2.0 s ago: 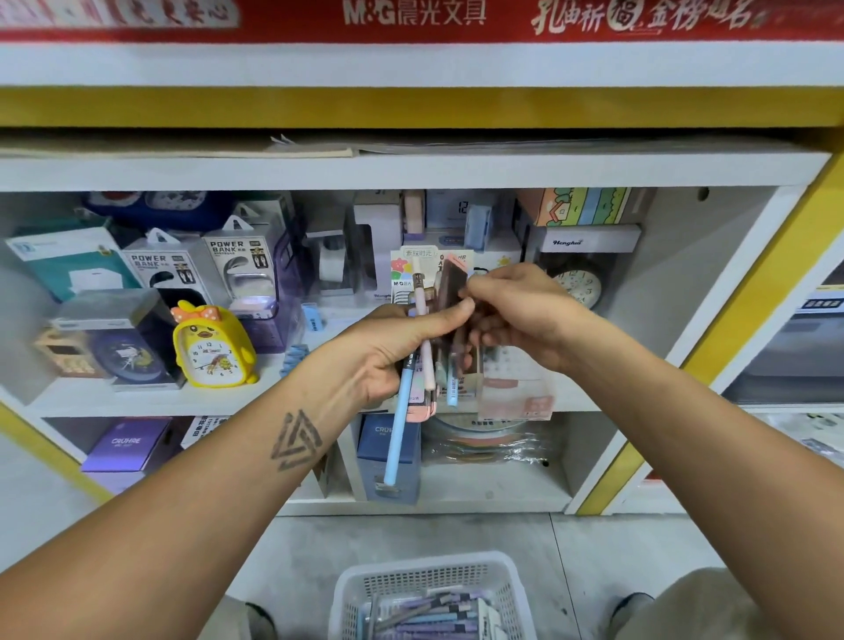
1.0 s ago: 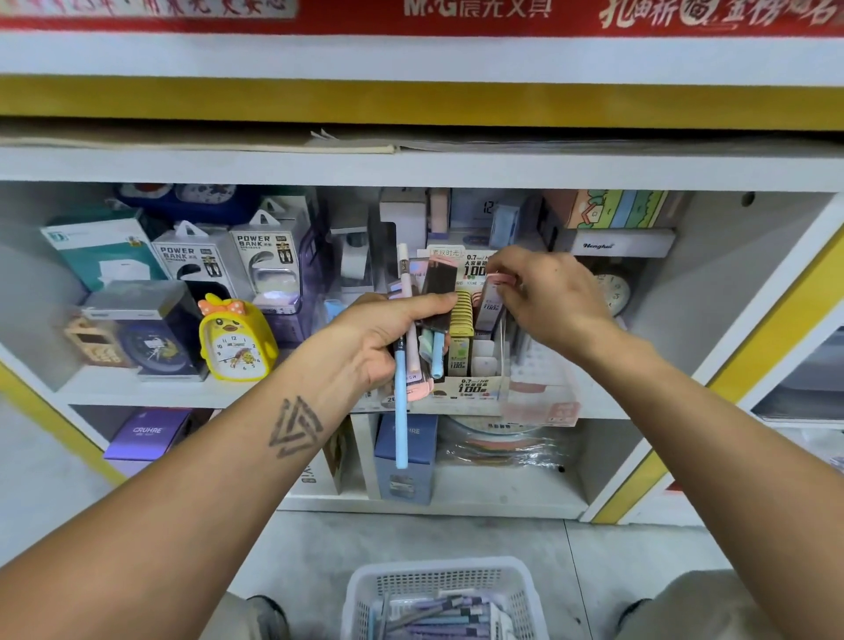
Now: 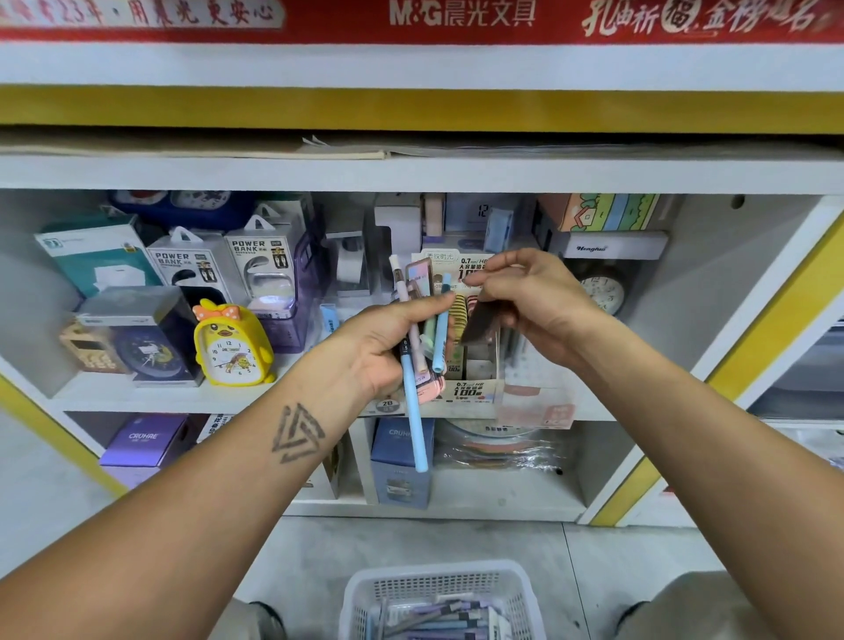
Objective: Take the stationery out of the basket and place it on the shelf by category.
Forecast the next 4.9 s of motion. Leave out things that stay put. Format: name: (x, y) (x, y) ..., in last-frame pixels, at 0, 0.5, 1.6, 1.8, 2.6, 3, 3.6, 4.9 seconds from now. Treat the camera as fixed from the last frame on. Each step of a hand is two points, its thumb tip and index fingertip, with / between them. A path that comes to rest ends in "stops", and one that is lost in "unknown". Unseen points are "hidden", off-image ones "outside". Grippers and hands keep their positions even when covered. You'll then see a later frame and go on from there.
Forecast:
pink-capped pencil lead case: (481, 314) (478, 322) (479, 340) (477, 337) hidden hidden hidden hidden
light blue pen: (442, 327) (435, 331) (444, 339) (448, 341) (558, 308) (548, 315) (537, 317) (537, 317)
light blue pen: (413, 406) (401, 408) (404, 415) (405, 415) (442, 414) (454, 417) (450, 423) (406, 405)
pink-capped pencil lead case: (419, 284) (415, 286) (426, 290) (433, 289) (466, 293) (480, 296) (483, 300) (503, 281)
green eraser: hidden hidden (429, 349) (434, 351) (471, 352) (483, 356) (485, 360) hidden
pale pink pen: (409, 317) (403, 316) (415, 327) (418, 325) (454, 332) (467, 337) (467, 334) (393, 316)
pink-capped pencil lead case: (423, 356) (414, 362) (419, 367) (422, 369) (460, 369) (472, 374) (470, 378) (409, 353)
left hand: (463, 304)/(457, 311) (454, 316)/(445, 318) (463, 323)/(453, 324) (468, 323)/(458, 326) (503, 325)/(498, 328) (513, 332)/(512, 332) (516, 335)/(510, 337) (439, 316)/(433, 314)
right hand: (477, 294)/(483, 271) (486, 307)/(489, 295) (485, 313)/(484, 316) (473, 282)/(468, 291) (565, 272)/(572, 263) (571, 285)/(571, 281) (548, 273)/(537, 258) (520, 261)/(517, 249)

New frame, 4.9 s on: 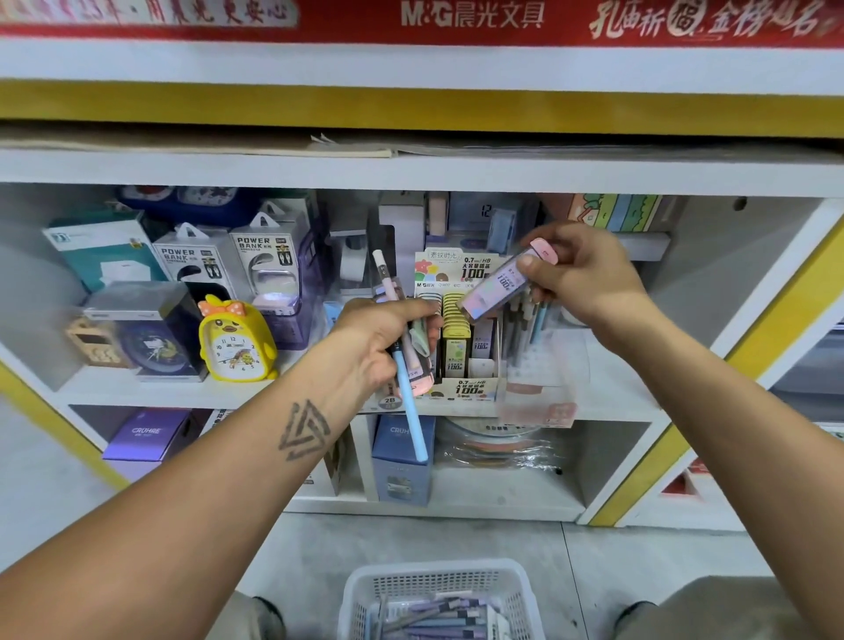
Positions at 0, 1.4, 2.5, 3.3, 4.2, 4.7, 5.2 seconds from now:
light blue pen: (409, 401) (428, 396) (273, 405) (271, 407) (497, 334) (575, 313) (548, 318)
pink-capped pencil lead case: (506, 280) (484, 339) hidden hidden hidden hidden hidden
green eraser: hidden (476, 300) (348, 320) (344, 357) hidden hidden hidden
pale pink pen: (397, 313) (419, 312) (266, 330) (260, 327) (376, 296) (462, 334) (474, 334)
pink-capped pencil lead case: (413, 350) (433, 342) (277, 351) (275, 348) (391, 323) (462, 362) (475, 366)
left hand: (443, 314)/(436, 311) (463, 291)/(463, 300) (298, 306)/(297, 311) (293, 303)/(294, 311) (421, 292)/(416, 291) (500, 333)/(500, 331) (513, 340)/(511, 337)
right hand: (524, 260)/(520, 248) (491, 291)/(498, 284) (362, 298)/(360, 286) (348, 335)/(336, 335) (500, 363)/(487, 261) (586, 273)/(576, 262) (557, 289)/(547, 292)

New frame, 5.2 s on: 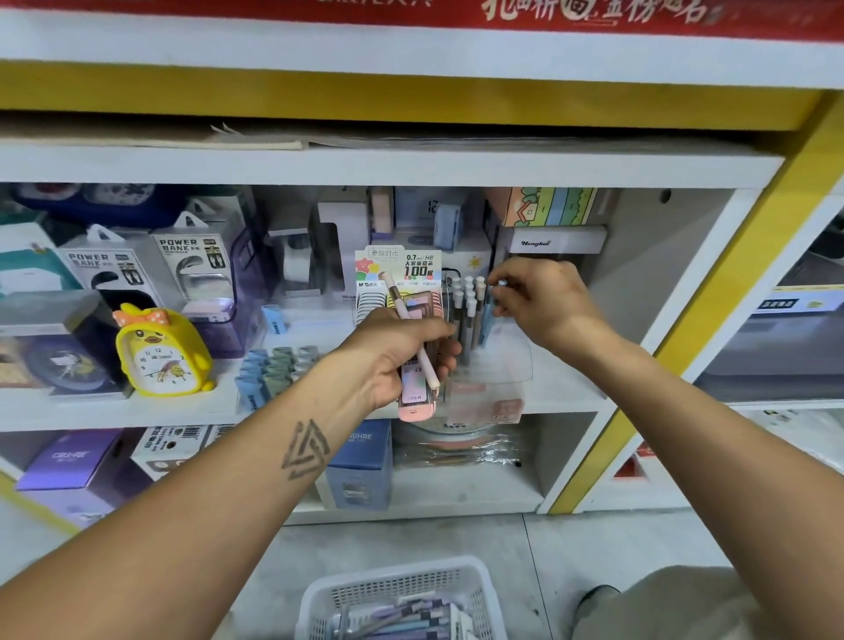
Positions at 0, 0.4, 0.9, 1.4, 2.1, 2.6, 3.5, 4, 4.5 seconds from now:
pale pink pen: (413, 334) (411, 339) (418, 357) (477, 298) (478, 317) hidden hidden hidden hidden
pink-capped pencil lead case: hidden hidden hidden hidden (425, 350) (421, 325) (427, 331) hidden hidden
pink-capped pencil lead case: hidden hidden hidden hidden hidden (412, 320) (369, 326) (382, 295) (440, 320)
pink-capped pencil lead case: (415, 367) (411, 375) (402, 398) (406, 383) (409, 357) (401, 328) (362, 326) (365, 302) (353, 306)
left hand: (453, 338)/(450, 336) (455, 343)/(448, 343) (464, 368)/(452, 359) (462, 321)/(448, 346) (440, 329)/(449, 321) (415, 292)/(418, 281) (355, 293)/(357, 285) (355, 277)/(353, 266) (343, 277)/(324, 273)
right hand: (497, 284)/(488, 288) (494, 288)/(503, 291) (402, 288)/(417, 294) (505, 244)/(501, 253) (485, 300)/(493, 295) (422, 314)/(435, 297) (430, 312)/(418, 296) (402, 309)/(393, 303) (450, 291)/(446, 278)

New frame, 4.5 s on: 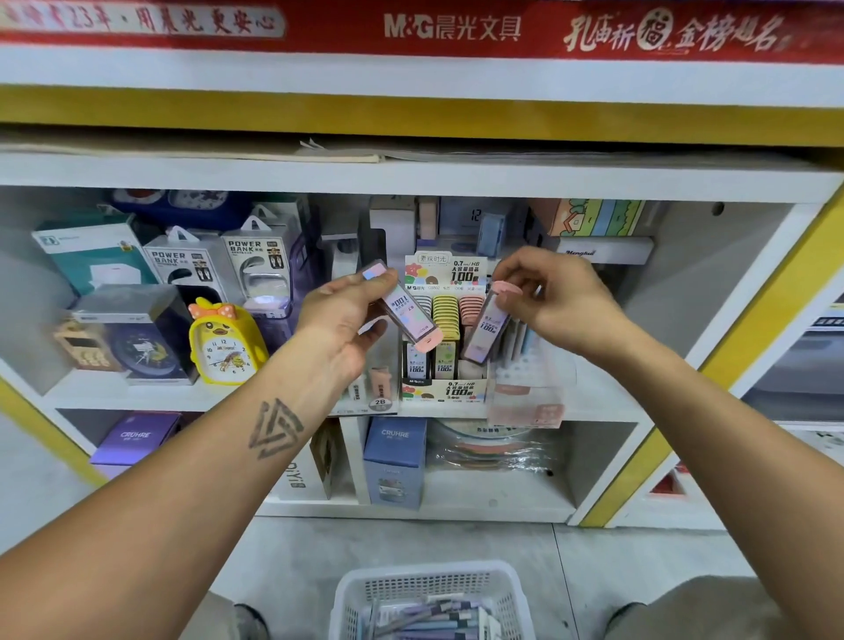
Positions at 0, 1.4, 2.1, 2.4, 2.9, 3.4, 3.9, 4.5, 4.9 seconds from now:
pink-capped pencil lead case: (402, 307) (476, 339) stops
left hand: (399, 280)/(382, 276) (426, 361)/(456, 317) (427, 416)/(445, 412) (392, 603)/(392, 580) outside outside outside outside outside
right hand: (499, 296)/(497, 284) (478, 316)/(486, 311) (474, 426)/(452, 429) (483, 603)/(478, 593) outside outside outside (486, 613)/(473, 595) (474, 570)/(470, 561)

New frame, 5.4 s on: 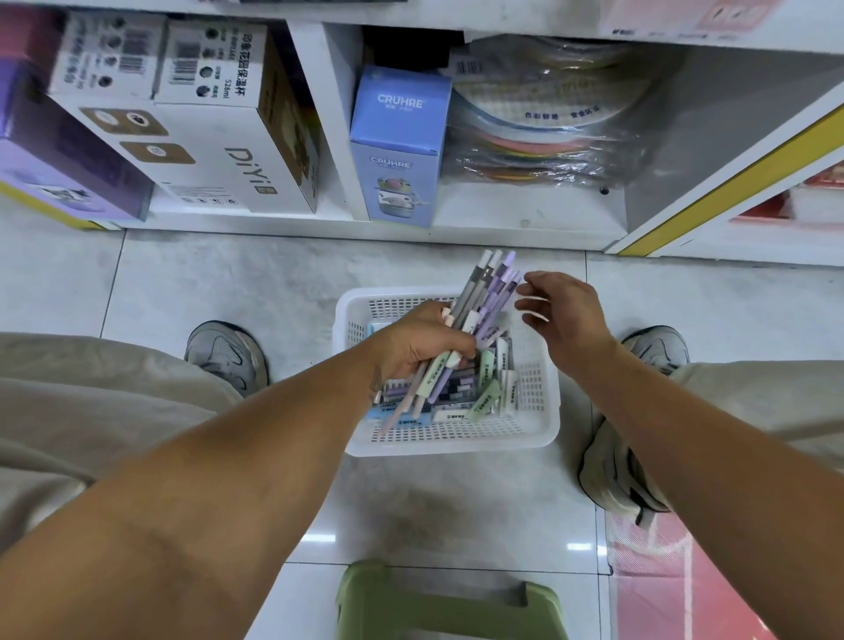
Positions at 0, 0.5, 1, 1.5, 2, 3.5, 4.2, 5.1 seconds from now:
bunch of pastel pens and erasers: (459, 333) (481, 289) (596, 147) hidden hidden hidden hidden hidden
pale pink pen: (402, 406) (425, 385) (502, 372) hidden hidden hidden hidden hidden
purple pen: (493, 313) (530, 256) (671, 80) hidden hidden outside outside outside
left hand: (467, 360)/(473, 345) (496, 326)/(495, 301) (584, 227)/(590, 196) unknown
right hand: (532, 282)/(524, 281) (445, 404)/(427, 371) (503, 391)/(492, 365) outside unknown

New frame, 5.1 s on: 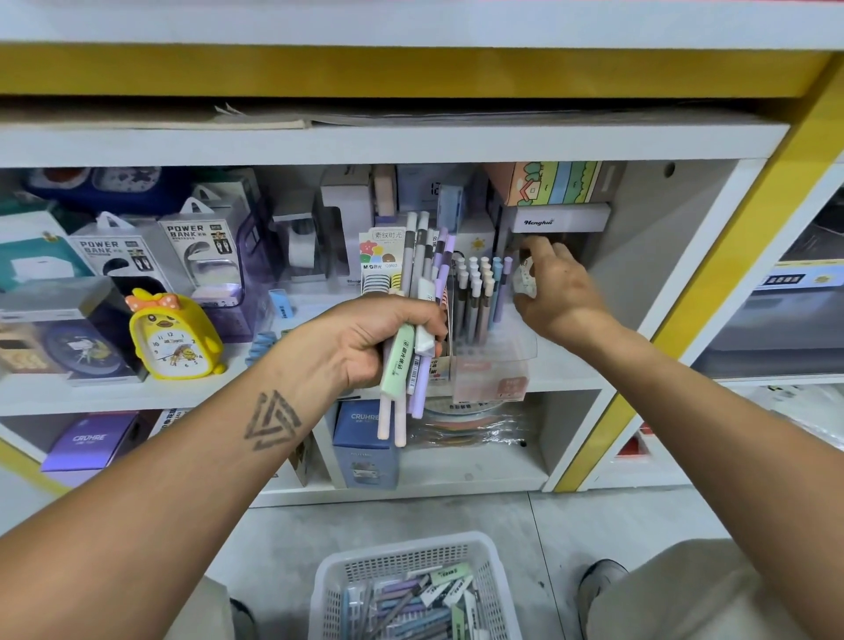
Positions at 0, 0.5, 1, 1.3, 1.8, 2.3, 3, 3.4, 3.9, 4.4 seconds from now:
bunch of pastel pens and erasers: (414, 326) (432, 339) (425, 336) (427, 336) (427, 338) (428, 339) (440, 342) (424, 336) (425, 336) (431, 335)
purple pen: (443, 273) (467, 279) (524, 279) (510, 292) (511, 291) (509, 294) hidden hidden hidden hidden
purple pen: hidden hidden (456, 277) (460, 276) (465, 275) (466, 277) (485, 292) (516, 297) (506, 297) (507, 298)
purple pen: (422, 376) (439, 388) (434, 381) (437, 382) (437, 384) (438, 385) (446, 390) (440, 373) (444, 372) (449, 365)
left hand: (443, 344)/(444, 329) (460, 356)/(466, 336) (455, 348)/(461, 339) (457, 350)/(463, 339) (458, 352)/(467, 340) (459, 351)/(467, 340) (470, 355)/(485, 344) (457, 345)/(459, 334) (460, 346)/(459, 331) (466, 342)/(480, 332)
right hand: (523, 294)/(520, 252) (489, 251)/(488, 253) (539, 240)/(537, 233) (519, 259)/(524, 259) (534, 258)/(533, 260) (528, 263)/(529, 268) (503, 246)/(500, 241) (525, 252)/(530, 254) (514, 271)/(515, 281) (460, 296)/(461, 291)

